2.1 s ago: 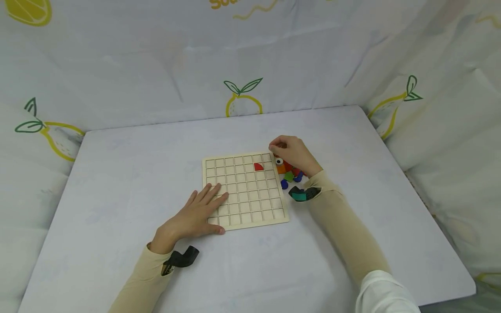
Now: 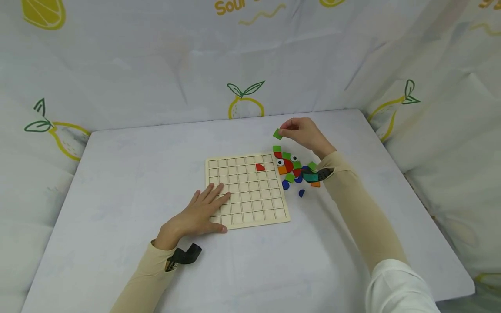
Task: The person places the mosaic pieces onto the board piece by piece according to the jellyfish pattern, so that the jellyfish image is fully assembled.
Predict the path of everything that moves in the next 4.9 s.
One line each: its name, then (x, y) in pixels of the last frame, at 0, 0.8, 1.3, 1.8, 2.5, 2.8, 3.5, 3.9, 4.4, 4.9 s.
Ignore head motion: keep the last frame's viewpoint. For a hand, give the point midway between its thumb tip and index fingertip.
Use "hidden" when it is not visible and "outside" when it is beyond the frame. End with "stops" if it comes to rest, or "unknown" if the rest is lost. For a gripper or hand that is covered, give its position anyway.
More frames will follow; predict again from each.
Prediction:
green square tile: (278, 134) (249, 151) (248, 163) (251, 168) stops
right hand: (286, 133) (256, 148) (252, 160) (256, 164) (256, 158) (270, 142) (290, 149) stops

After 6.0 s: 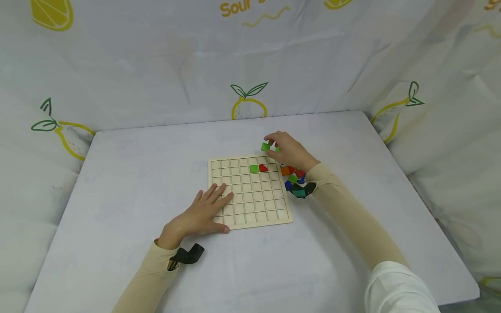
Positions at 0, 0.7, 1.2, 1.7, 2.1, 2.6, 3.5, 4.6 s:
green square tile: (265, 147) (246, 161) (244, 167) stops
right hand: (271, 148) (250, 161) (248, 168) (248, 171) (248, 170) (250, 166) (271, 146) (285, 148)

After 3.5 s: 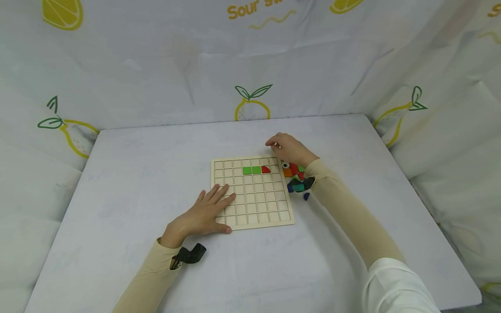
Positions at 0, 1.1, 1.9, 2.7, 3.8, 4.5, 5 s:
green square tile: hidden (282, 151) (278, 140) (266, 142) (248, 155) (238, 168) (238, 172)
right hand: (274, 147) (288, 150) (286, 139) (274, 141) (255, 152) (243, 165) (242, 168)

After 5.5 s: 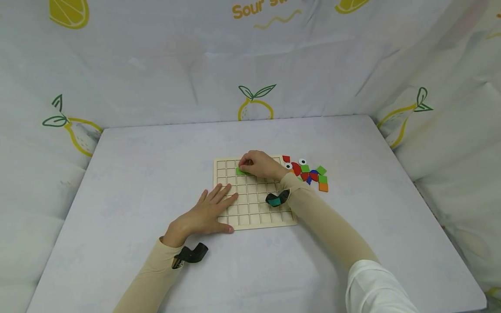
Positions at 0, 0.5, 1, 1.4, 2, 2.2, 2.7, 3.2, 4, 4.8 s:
right hand: (245, 168) (247, 169) (246, 168) (252, 162) (279, 149) (290, 148) (305, 154) (307, 161) stops

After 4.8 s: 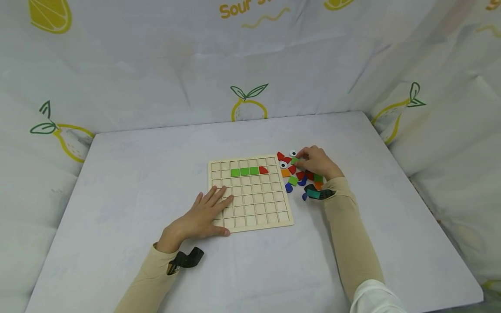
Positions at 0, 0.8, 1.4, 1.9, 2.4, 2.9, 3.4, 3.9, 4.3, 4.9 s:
red quarter-circle tile: (287, 160) (287, 160) (287, 160) (287, 160) (286, 154) (258, 154) (225, 164) (220, 171) stops
right hand: (302, 161) (301, 156) (300, 157) (292, 160) (293, 154) (268, 151) (237, 160) (229, 166) (228, 170) (229, 172)

